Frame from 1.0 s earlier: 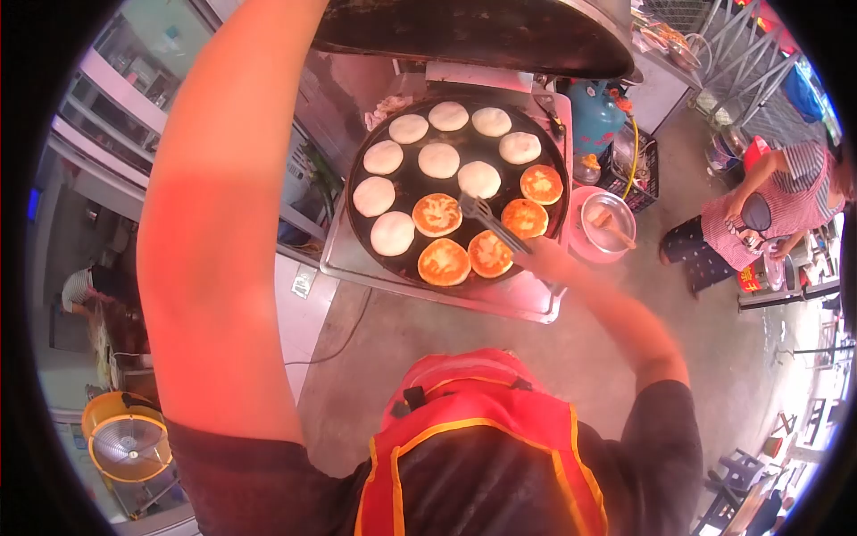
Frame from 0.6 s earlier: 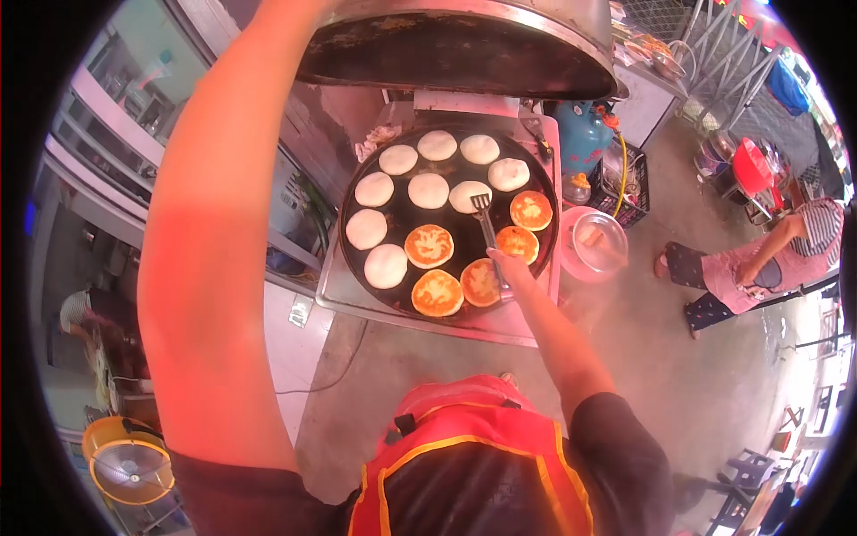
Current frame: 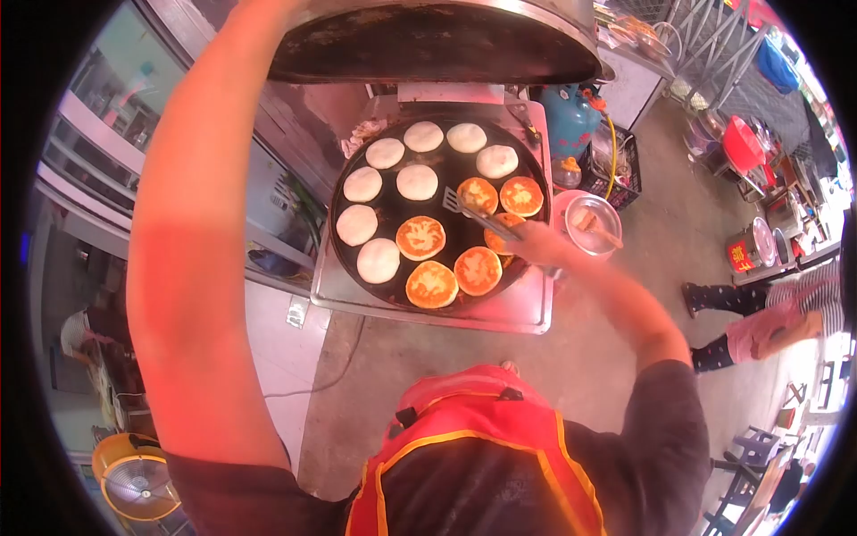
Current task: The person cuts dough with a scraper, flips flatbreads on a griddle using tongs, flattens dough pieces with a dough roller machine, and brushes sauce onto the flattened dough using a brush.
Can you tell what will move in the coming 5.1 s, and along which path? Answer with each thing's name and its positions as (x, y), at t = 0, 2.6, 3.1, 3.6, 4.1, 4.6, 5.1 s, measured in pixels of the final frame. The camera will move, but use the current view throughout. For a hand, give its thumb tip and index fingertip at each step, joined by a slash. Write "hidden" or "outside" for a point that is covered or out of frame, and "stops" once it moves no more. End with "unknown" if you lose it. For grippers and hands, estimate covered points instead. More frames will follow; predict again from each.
metal tongs: (482, 218) hidden hidden (398, 208) (386, 193) (401, 173) (420, 162)
steel griddle lid: (439, 33) hidden hidden (398, 22) (391, 17) (396, 2) (389, 5)

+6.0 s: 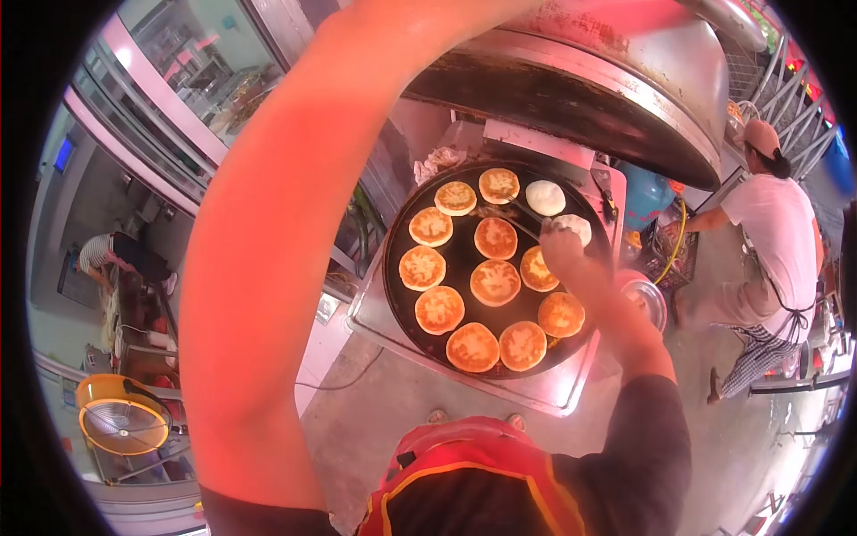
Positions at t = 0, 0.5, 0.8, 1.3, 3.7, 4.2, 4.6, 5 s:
metal tongs: (520, 218) (552, 231) (569, 217) (595, 254) (545, 255) (495, 239) (553, 305) (606, 373)
steel griddle lid: (576, 83) (564, 81) (563, 83) (556, 82) (567, 83) (584, 88) (562, 115) (535, 146)
right hand: (551, 241)/(553, 228) (549, 231)/(544, 239) (585, 241)/(590, 234) (611, 283)/(611, 276) (557, 282)/(560, 284) (492, 239)/(491, 250) unknown

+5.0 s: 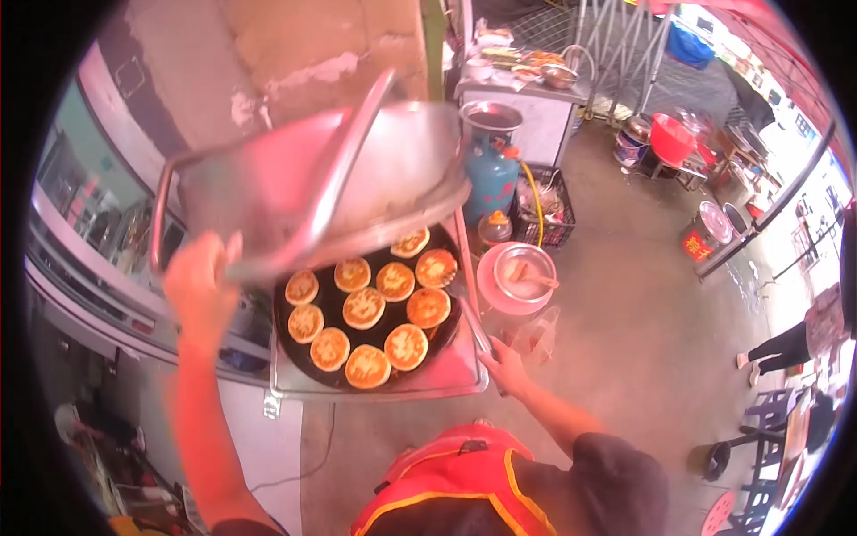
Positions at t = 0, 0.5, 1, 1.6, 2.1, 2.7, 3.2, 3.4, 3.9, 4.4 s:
metal tongs: (477, 331) (566, 339) (610, 412) (622, 390) (535, 269) (517, 273) (524, 280) (524, 280) hidden hidden
steel griddle lid: (321, 188) (353, 267) (353, 275) stops
left hand: (237, 242)/(215, 270) (353, 423)/(349, 419) (372, 423)/(367, 417) (372, 429)/(365, 412) (404, 476)/(375, 469) (441, 509)/(409, 513) outside outside outside outside
right hand: (483, 354)/(487, 340) (564, 368)/(567, 359) (596, 430)/(604, 428) (599, 419)/(616, 417) (532, 285)/(547, 279) (518, 278)/(533, 274) (540, 372)/(546, 363) (515, 432)/(515, 426) (325, 480)/(325, 469) (214, 448)/(217, 442)

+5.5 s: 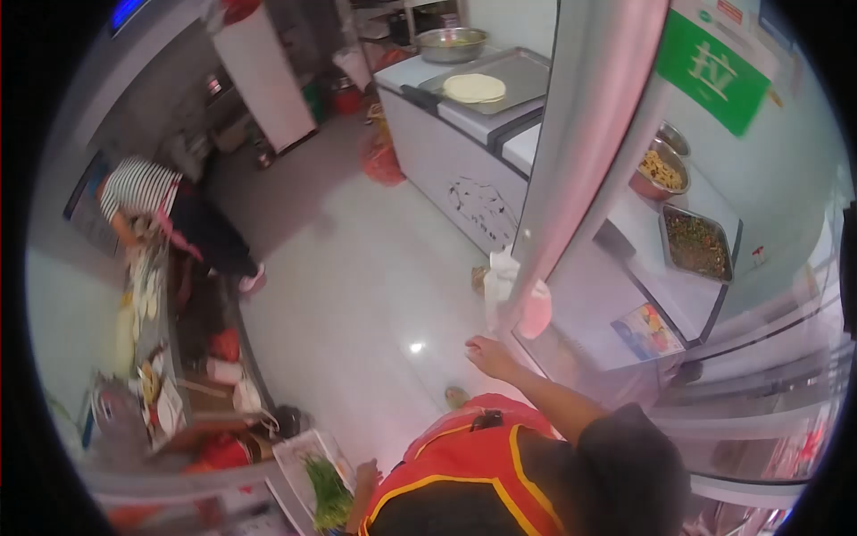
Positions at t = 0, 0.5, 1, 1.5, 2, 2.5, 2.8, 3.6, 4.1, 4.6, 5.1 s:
round steel bowl of yellow filling: (659, 172) (659, 172) (659, 172) (659, 172) (680, 158) (722, 173) (717, 166) stops
rectangular tray of chopped green and red peppers: (696, 244) (696, 244) (696, 244) (696, 244) (696, 244) (696, 244) (696, 244) (693, 224) (711, 181) (728, 165) (730, 170)
left hand: (375, 457)/(378, 462) (368, 255)/(366, 261) (494, 128)/(498, 134) (568, 112)/(572, 116) (588, 137)/(592, 135) (588, 142)/(597, 138) stops
right hand: (469, 355)/(469, 345) (454, 211)/(460, 205) (548, 155)/(557, 158) (635, 180)/(635, 185) (678, 178)/(679, 184) (720, 200)/(719, 207) (728, 219)/(725, 221) (701, 249)/(701, 249) (713, 213)/(717, 215) (733, 187)/(735, 193) (732, 200)/(732, 208)

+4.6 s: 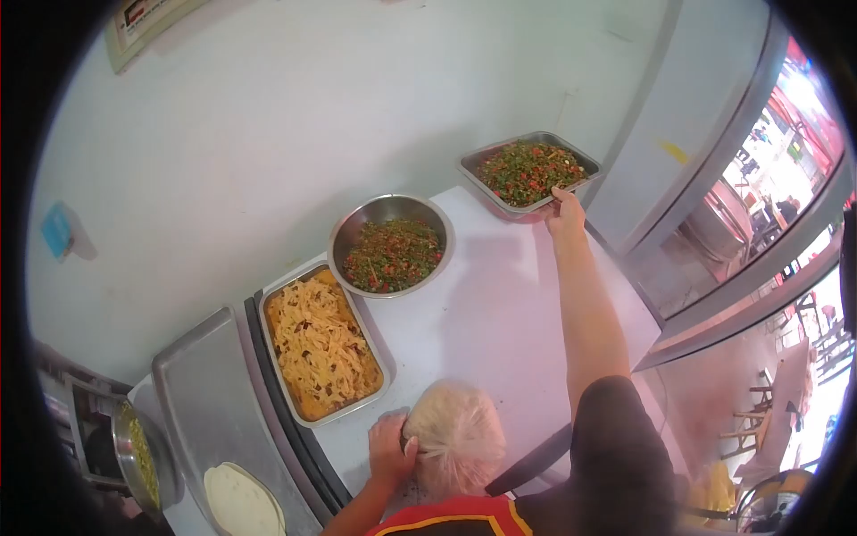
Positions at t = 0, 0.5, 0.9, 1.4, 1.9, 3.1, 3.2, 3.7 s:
rectangular tray of chopped green and red peppers: (530, 172) (526, 167) (517, 160) stops
rectangular tray of yellow shredded filling: (323, 343) (323, 343) (323, 343) (323, 343) (321, 344) (364, 251) (375, 242) (385, 236)
right hand: (555, 187)/(556, 183) (550, 189)/(552, 192) (544, 203)/(541, 202) (519, 221)/(515, 223) (362, 333)/(366, 334) (413, 254)/(412, 248) (421, 248)/(419, 242) (429, 255)/(437, 262)

